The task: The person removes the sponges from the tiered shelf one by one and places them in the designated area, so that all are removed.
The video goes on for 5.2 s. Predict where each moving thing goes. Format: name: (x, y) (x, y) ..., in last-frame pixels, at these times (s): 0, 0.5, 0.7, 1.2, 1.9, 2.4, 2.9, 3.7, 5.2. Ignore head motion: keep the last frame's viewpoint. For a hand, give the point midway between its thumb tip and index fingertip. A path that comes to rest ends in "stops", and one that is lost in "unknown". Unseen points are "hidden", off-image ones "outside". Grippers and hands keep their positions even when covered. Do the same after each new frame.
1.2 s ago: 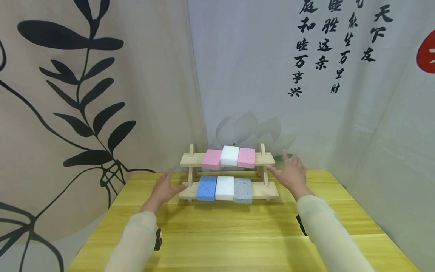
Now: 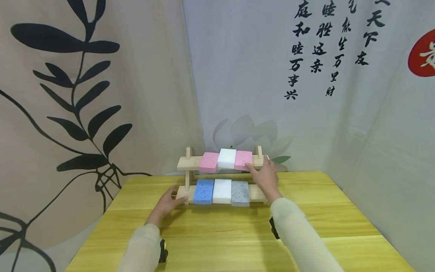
pink sponge: (243, 160) (243, 160) (243, 159) (243, 159) (243, 159) (245, 159) (254, 159) (270, 163) (290, 180)
right hand: (252, 159) (245, 161) (242, 162) (239, 163) (240, 163) (240, 163) (249, 164) (268, 168) (288, 183)

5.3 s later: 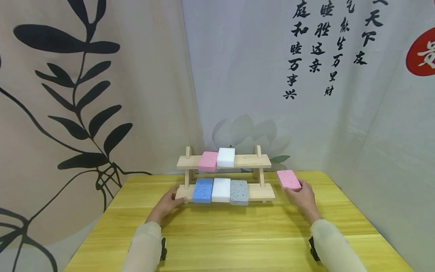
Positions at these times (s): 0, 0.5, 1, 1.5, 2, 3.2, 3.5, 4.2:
pink sponge: (289, 180) (287, 186) (287, 190) stops
right hand: (287, 184) (286, 190) (286, 194) (287, 195) (287, 189) (275, 162) (268, 158) (248, 154)

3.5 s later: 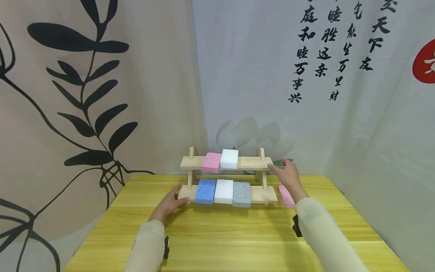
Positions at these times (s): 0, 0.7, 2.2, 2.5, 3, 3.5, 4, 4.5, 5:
white sponge: (229, 159) (229, 159) (229, 157) (229, 157) (229, 156) (233, 157) (241, 157) (256, 161) (277, 162)
right hand: (272, 161) (252, 156) (225, 159) (225, 159) (224, 160) (229, 161) (239, 161) (255, 164) (275, 166)

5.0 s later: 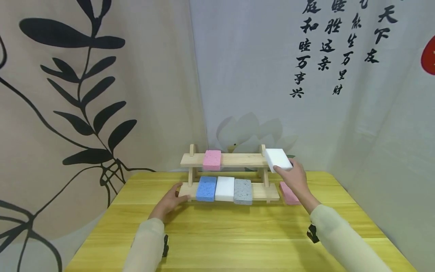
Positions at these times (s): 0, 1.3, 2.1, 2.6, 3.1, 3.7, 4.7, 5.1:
white sponge: (278, 159) (307, 171) (313, 183) (311, 187) (311, 190) (308, 193) stops
right hand: (277, 163) (307, 174) (312, 186) (311, 189) (310, 193) (312, 192) (299, 171) (286, 162)

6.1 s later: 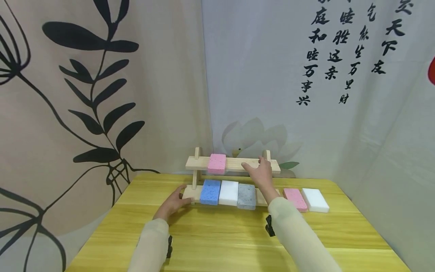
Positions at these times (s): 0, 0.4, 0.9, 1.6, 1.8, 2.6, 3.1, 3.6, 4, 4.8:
pink sponge: (217, 163) (217, 163) (217, 162) (217, 161) (220, 161) (241, 160) (254, 161) (269, 157) (285, 154) (313, 158)
right hand: (247, 160) (228, 162) (214, 165) (211, 166) (214, 166) (238, 165) (253, 164) (268, 161) (284, 158) (312, 162)

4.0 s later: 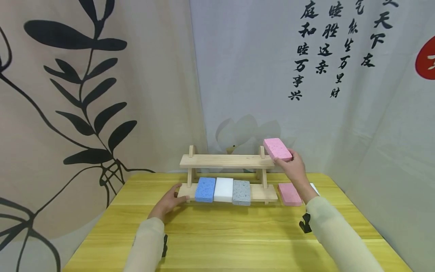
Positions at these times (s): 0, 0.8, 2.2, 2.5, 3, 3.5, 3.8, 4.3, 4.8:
pink sponge: (277, 150) (306, 153) (334, 184) (334, 189) (332, 193) stops
right hand: (277, 154) (305, 157) (334, 187) (335, 192) (332, 196) (333, 193) (331, 189) (317, 180) (302, 176)

